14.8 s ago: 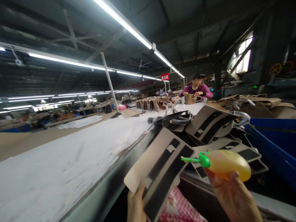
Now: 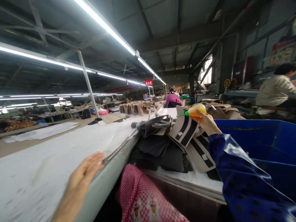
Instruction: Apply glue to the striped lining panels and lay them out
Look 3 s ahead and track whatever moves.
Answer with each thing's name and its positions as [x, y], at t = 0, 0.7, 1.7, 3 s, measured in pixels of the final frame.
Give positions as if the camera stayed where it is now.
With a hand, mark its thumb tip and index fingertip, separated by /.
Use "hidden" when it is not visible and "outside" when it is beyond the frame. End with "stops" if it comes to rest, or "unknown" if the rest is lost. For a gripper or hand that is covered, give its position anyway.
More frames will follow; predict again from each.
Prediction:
yellow glue bottle with green nozzle: [196, 111] [178, 125] [134, 194] hidden
beige lining panel with black stripes: [185, 129] [150, 156] [137, 194] [134, 197]
left hand: [104, 160]/[101, 157] [136, 165]/[137, 162] [109, 207]/[115, 193] [112, 215]/[113, 200]
right hand: [197, 108]/[196, 108] [176, 121]/[178, 121] [129, 208]/[140, 177] unknown

